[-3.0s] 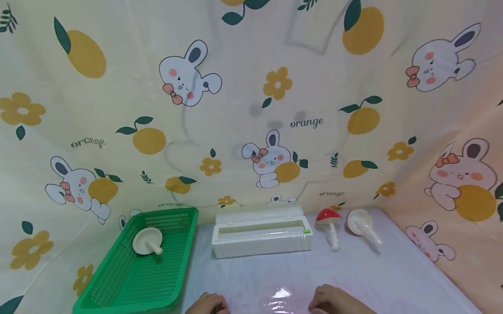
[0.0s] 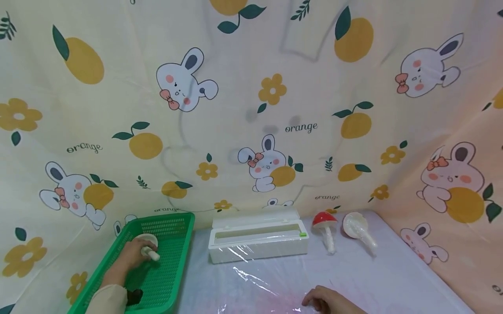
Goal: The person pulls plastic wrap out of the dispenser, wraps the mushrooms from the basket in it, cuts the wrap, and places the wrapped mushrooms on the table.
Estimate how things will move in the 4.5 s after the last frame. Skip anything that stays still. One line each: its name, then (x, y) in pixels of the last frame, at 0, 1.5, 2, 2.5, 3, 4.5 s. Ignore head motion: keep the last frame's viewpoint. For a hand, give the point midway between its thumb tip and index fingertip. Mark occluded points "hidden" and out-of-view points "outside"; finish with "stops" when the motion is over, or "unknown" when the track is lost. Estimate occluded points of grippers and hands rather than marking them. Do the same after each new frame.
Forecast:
red-capped toy mushroom with white stem: (148, 247) (165, 240) (200, 248) (230, 264) (253, 274) (257, 274)
left hand: (158, 254) (179, 227) (216, 234) (250, 253) (274, 266) (266, 263)

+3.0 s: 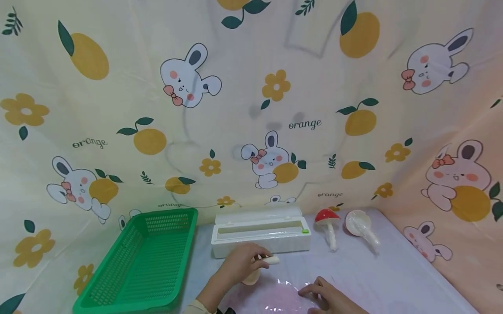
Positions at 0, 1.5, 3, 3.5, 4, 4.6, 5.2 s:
clear plastic wrap sheet: (269, 290) (271, 289) (268, 286) (267, 278) (268, 268) (271, 262) (269, 261)
left hand: (276, 262) (268, 259) (227, 297) (229, 275) (233, 262) (240, 251) (250, 260)
right hand: (306, 302) (308, 301) (313, 296) (313, 285) (308, 270) (307, 257) (291, 251)

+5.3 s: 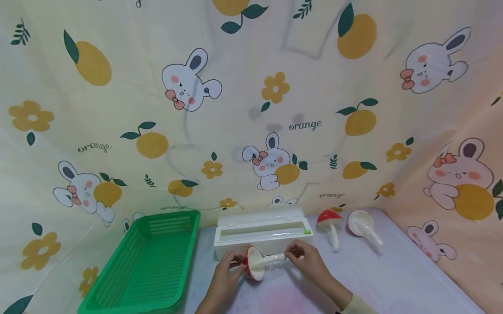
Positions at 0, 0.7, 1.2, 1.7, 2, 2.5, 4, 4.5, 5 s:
red-capped toy mushroom with white stem: (259, 263) (259, 262) (259, 259) (260, 250) (260, 245) (257, 236) (254, 204) (252, 196) (251, 189)
clear plastic wrap sheet: (271, 262) (269, 262) (270, 258) (271, 247) (272, 243) (270, 235) (267, 213) (266, 209) (266, 205)
left hand: (251, 261) (256, 263) (255, 257) (256, 251) (259, 246) (257, 235) (252, 202) (250, 195) (249, 189)
right hand: (290, 253) (285, 262) (285, 256) (285, 249) (287, 247) (282, 236) (281, 204) (280, 197) (280, 191)

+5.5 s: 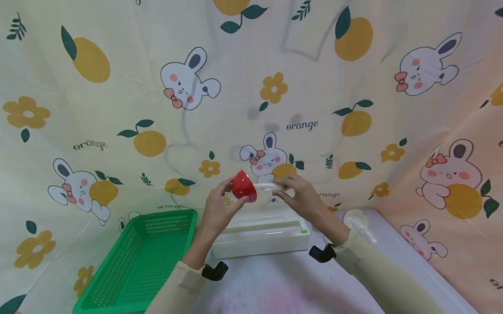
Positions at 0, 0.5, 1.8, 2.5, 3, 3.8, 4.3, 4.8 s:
red-capped toy mushroom with white stem: (249, 187) (250, 202) (254, 252) (255, 254) (254, 251) (254, 242) (253, 235) (251, 228)
clear plastic wrap sheet: (263, 204) (264, 214) (266, 246) (266, 248) (266, 247) (265, 240) (264, 235) (263, 229)
left hand: (246, 188) (246, 203) (252, 250) (254, 254) (252, 250) (248, 247) (248, 239) (247, 231)
right hand: (278, 189) (279, 201) (282, 250) (280, 254) (279, 256) (280, 242) (278, 237) (277, 233)

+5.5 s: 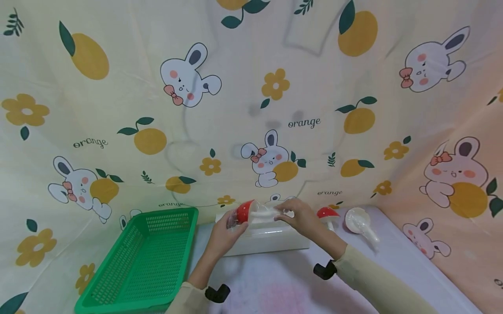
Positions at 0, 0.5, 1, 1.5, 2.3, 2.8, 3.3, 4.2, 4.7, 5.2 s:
red-capped toy mushroom with white stem: (251, 212) (250, 205) (251, 199) (250, 196) (248, 215) (249, 236) (251, 252) (257, 256) (261, 257) (261, 260)
clear plastic wrap sheet: (263, 215) (263, 211) (263, 207) (263, 206) (261, 218) (263, 235) (263, 246) (267, 253) stops
left hand: (248, 215) (248, 208) (247, 203) (246, 200) (244, 221) (247, 240) (251, 257) (255, 260) (258, 261) (257, 255)
right hand: (279, 214) (279, 204) (279, 199) (278, 196) (279, 213) (280, 238) (283, 255) (284, 261) (288, 262) (301, 253)

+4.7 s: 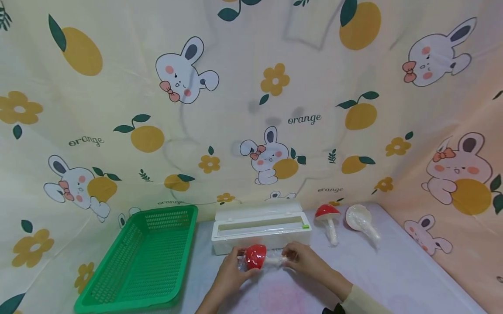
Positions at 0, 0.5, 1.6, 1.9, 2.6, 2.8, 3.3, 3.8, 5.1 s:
left hand: (258, 259) (257, 253) (263, 228) (266, 225) (289, 224) (295, 223) (303, 224) (307, 226) (306, 228)
right hand: (288, 260) (301, 251) (306, 226) stops

